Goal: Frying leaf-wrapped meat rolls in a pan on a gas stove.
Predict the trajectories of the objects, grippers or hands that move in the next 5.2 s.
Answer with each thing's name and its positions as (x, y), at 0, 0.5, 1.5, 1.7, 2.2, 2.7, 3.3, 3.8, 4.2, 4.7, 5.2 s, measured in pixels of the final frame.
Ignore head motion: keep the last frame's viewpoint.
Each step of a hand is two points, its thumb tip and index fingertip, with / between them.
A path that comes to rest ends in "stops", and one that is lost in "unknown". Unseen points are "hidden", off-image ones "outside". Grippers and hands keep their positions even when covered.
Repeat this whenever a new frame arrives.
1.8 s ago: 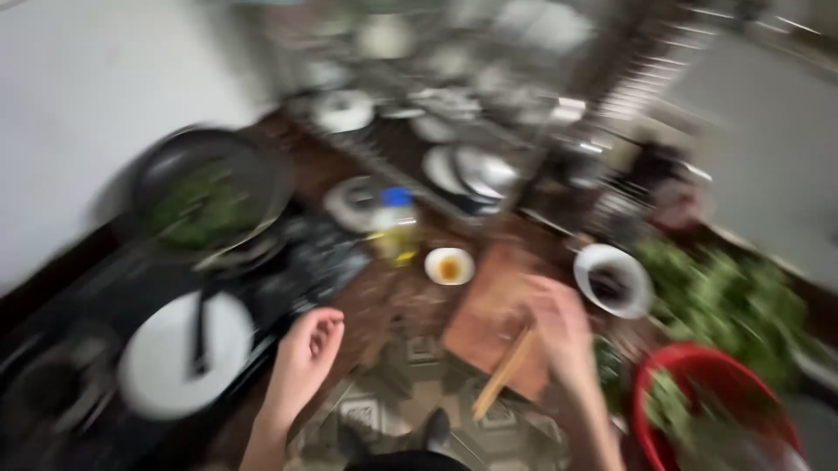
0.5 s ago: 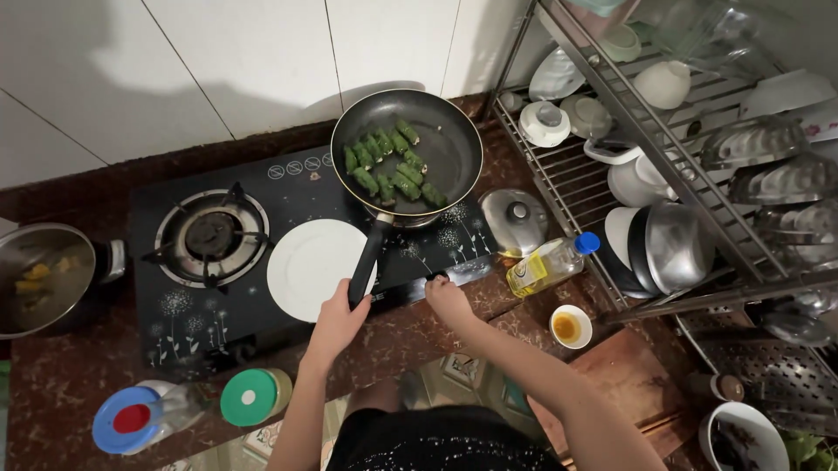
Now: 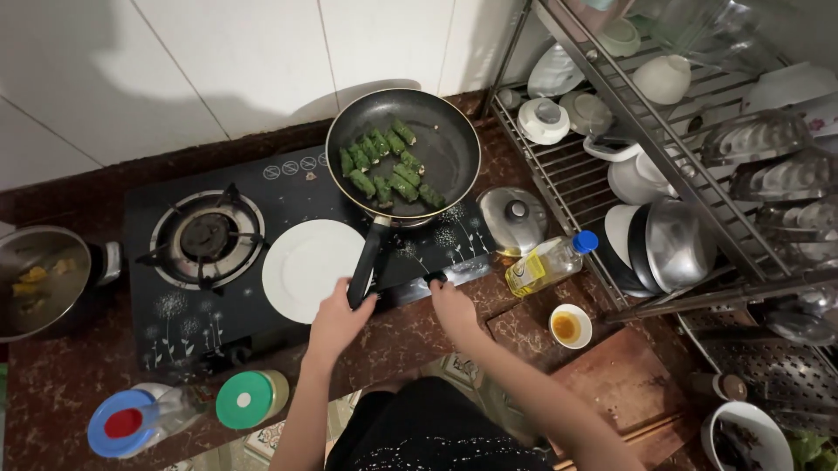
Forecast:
pair of long wooden chopsticks: (622, 441) (622, 441) (627, 440) (625, 441) (634, 385) (654, 246) (482, 134) (470, 106) (468, 90) (514, 179) (512, 172)
green leaf-wrapped meat roll: (429, 196) (429, 196) (429, 196) (429, 196) (429, 196) (429, 196) (429, 196) (429, 196) (429, 196) (429, 194) (449, 162)
left hand: (373, 296)/(355, 283) (375, 288)/(369, 301) (378, 278)/(368, 296) (378, 277)/(369, 296) (378, 278)/(368, 293) (380, 277)/(371, 291) (382, 280)/(375, 290) (381, 279)/(375, 289) (382, 277)/(375, 289) (369, 277)/(360, 289) (369, 275)/(362, 289)
right hand: (443, 295)/(442, 287) (512, 351)/(511, 343) outside/(532, 445) outside/(529, 447) outside/(598, 451) (738, 308)/(740, 298) (513, 147)/(514, 148) (496, 90)/(500, 116) (461, 89)/(472, 118) (533, 182)/(525, 171) (520, 174)/(518, 162)

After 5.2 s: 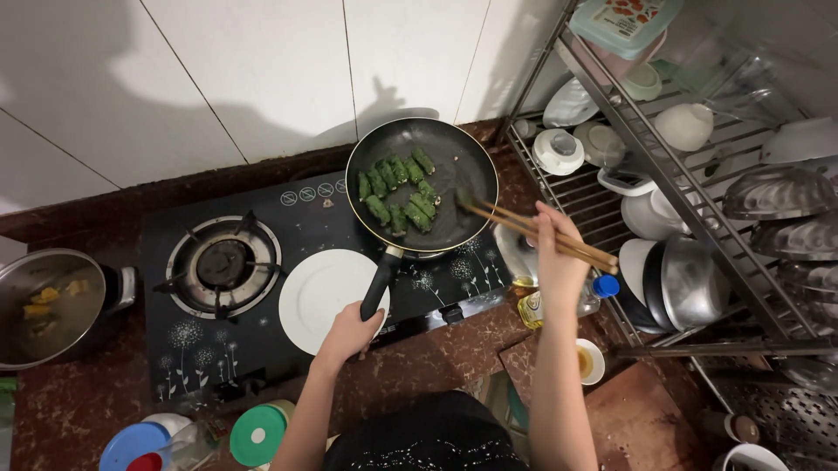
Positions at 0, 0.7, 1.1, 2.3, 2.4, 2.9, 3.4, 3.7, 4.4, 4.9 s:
pair of long wooden chopsticks: (543, 234) (528, 230) (526, 241) (518, 252) (513, 254) (488, 269) (539, 269) (530, 258) (523, 244) (528, 266)
green leaf-wrapped meat roll: (465, 199) (457, 181) (469, 177) stops
green leaf-wrapped meat roll: (428, 192) (428, 192) (428, 192) (451, 184) (448, 183) (446, 184) (441, 192) (441, 192) (456, 182) (456, 182)
right hand: (540, 219)/(538, 207) (533, 218)/(529, 207) (536, 230)/(530, 219) (534, 251)/(527, 242) (529, 254)/(522, 246) (477, 282)/(472, 273) (545, 269)/(544, 259) (541, 255)/(537, 245) (534, 241)/(532, 231) (546, 264)/(542, 255)

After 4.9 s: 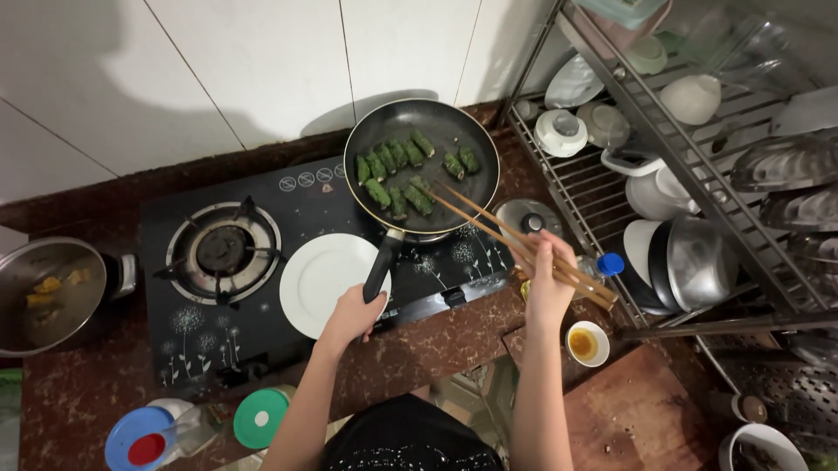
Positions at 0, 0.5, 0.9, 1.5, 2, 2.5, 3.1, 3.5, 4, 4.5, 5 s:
pair of long wooden chopsticks: (526, 247) (531, 238) (530, 258) (517, 238) (494, 261) (498, 268) (510, 260) (535, 272) (502, 262) (518, 260) (509, 258)
green leaf-wrapped meat roll: (423, 188) (442, 177) (432, 170) stops
green leaf-wrapped meat roll: (418, 200) (418, 200) (418, 200) (426, 176) stops
green leaf-wrapped meat roll: (398, 203) (398, 203) (398, 203) (398, 203) (396, 201) (403, 201) (414, 192) (420, 189) (415, 191) (405, 200) (419, 194)
right hand: (544, 244)/(540, 235) (546, 234)/(542, 225) (548, 252)/(543, 244) (530, 236)/(525, 228) (508, 255)/(499, 246) (509, 264)/(500, 255) (531, 256)/(523, 246) (556, 263)/(546, 254) (509, 257)/(502, 251) (536, 253)/(526, 246) (517, 253)/(509, 245)

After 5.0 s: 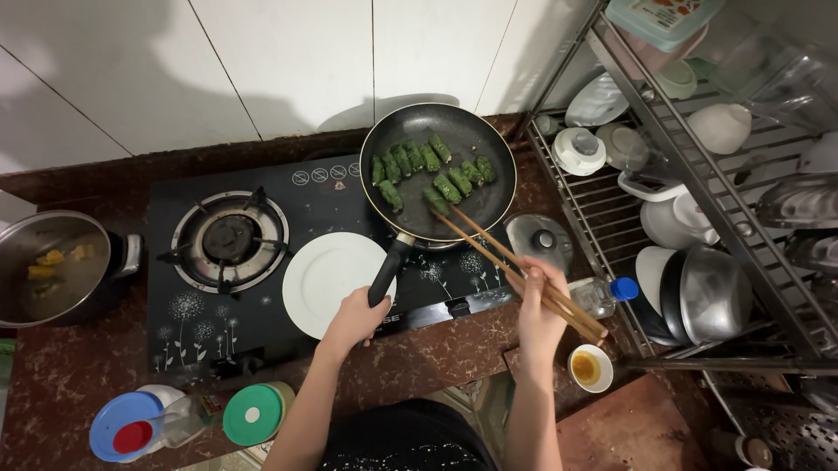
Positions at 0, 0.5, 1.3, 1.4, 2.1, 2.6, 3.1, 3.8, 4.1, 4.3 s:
pair of long wooden chopsticks: (524, 275) (473, 256) (495, 272) (497, 275) (497, 274) (563, 250) (546, 220) (539, 201) (530, 198) (528, 198)
green leaf-wrapped meat roll: (390, 196) (391, 195) (409, 209) (411, 210) (423, 200) (396, 187) stops
right hand: (533, 270)/(525, 262) (487, 253)/(477, 248) (503, 265)/(495, 258) (503, 268)/(497, 260) (503, 270)/(497, 262) (558, 248)/(559, 241) (539, 213)/(538, 206) (539, 197)/(538, 191) (533, 193)/(529, 187) (533, 192)/(529, 187)

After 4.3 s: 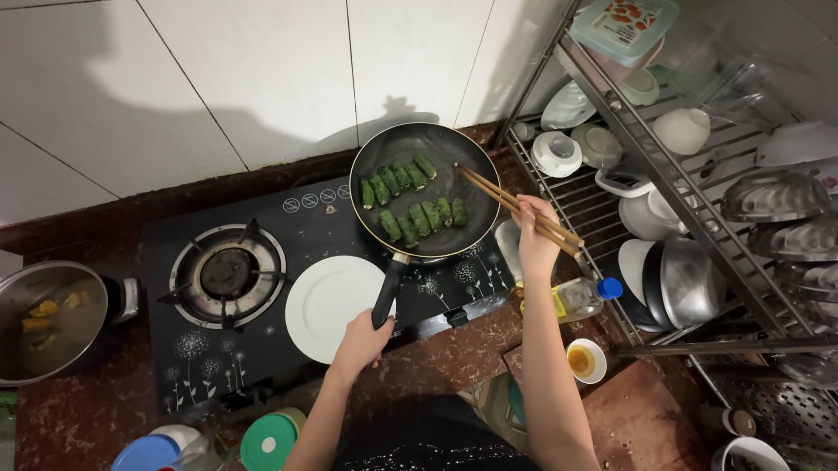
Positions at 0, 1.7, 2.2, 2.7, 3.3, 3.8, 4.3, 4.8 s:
black frying pan: (424, 191) (362, 202) (410, 190) (456, 178) (439, 183) (442, 185) (435, 184) (434, 183)
pair of long wooden chopsticks: (521, 209) outside outside outside (539, 211) (529, 207) stops
green leaf-wrapped meat roll: (424, 166) (424, 166) (424, 166) (424, 166) (424, 166) (456, 165) stops
left hand: (393, 318)/(388, 328) (364, 335)/(353, 344) unknown
right hand: (525, 204)/(521, 199) outside outside outside (553, 209)/(546, 204) (534, 201)/(531, 197) stops

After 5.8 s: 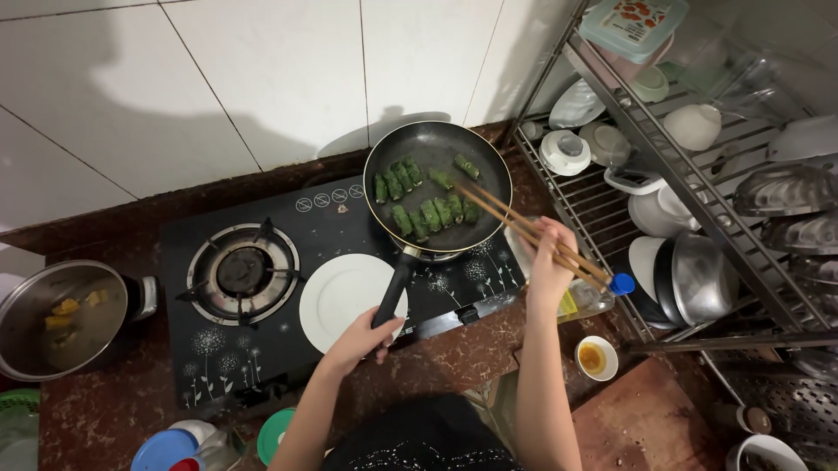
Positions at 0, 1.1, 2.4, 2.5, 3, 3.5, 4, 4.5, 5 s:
black frying pan: (437, 187) (441, 182) (449, 210) (449, 211) (449, 217) (446, 216) (445, 209) (437, 193) (433, 190)
pair of long wooden chopsticks: (534, 235) (664, 291) (516, 373) (514, 372) (521, 375) (518, 372) (538, 382) (724, 359) (537, 234)
green leaf-wrapped meat roll: (470, 209) (474, 202) (478, 218) (478, 219) (479, 224) (477, 224) (477, 222) (470, 215) (470, 215)
green leaf-wrapped meat roll: (456, 207) (460, 201) (463, 217) (463, 218) (464, 223) (462, 223) (462, 221) (455, 213) (455, 213)
green leaf-wrapped meat roll: (443, 211) (448, 205) (452, 220) (452, 221) (451, 226) (449, 226) (450, 224) (442, 217) (442, 217)
green leaf-wrapped meat roll: (466, 166) (469, 167) (475, 190) (474, 190) (474, 195) (472, 193) (471, 188) (465, 170) (465, 170)
green leaf-wrapped meat roll: (441, 178) (441, 177) (446, 197) (445, 198) (445, 203) (444, 202) (443, 198) (437, 186) (437, 186)
left hand: (403, 322)/(398, 325) (408, 297)/(400, 301) (411, 313)/(399, 315) (410, 312)/(397, 314) (408, 314)/(397, 317) (404, 315)/(392, 316) (402, 317)/(392, 317) (403, 316)/(397, 321) (402, 322)/(398, 327)
right hand: (547, 230)/(541, 223) (717, 318)/(707, 306) (474, 331)/(476, 320) (475, 331)/(476, 320) (468, 331)/(476, 326) (464, 332)/(475, 323) (471, 335)/(492, 325) (832, 368)/(782, 347) (550, 229)/(552, 210)

